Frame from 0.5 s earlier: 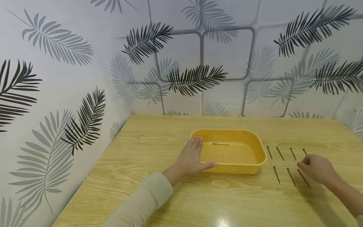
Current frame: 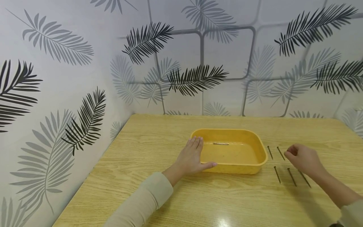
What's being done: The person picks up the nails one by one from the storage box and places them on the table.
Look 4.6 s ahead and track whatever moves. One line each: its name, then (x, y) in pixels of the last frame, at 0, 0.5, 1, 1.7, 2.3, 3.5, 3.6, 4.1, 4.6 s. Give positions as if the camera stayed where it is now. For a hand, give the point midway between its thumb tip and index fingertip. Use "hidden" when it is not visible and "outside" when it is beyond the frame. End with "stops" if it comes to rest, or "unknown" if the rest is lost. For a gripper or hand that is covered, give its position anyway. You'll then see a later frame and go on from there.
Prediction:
right hand: (279, 150) (264, 142) (248, 134) (229, 136) (219, 140) (221, 146) (220, 146) (222, 148) (225, 146)

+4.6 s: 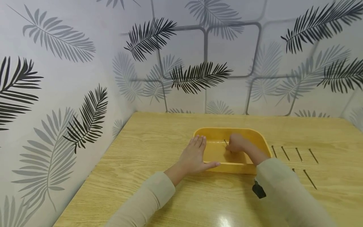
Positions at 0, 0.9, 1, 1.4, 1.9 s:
dark metal nail: (226, 144) (243, 136) (244, 136) (250, 134) (258, 134)
right hand: (228, 146) (243, 139) (243, 139) (248, 137) (255, 136)

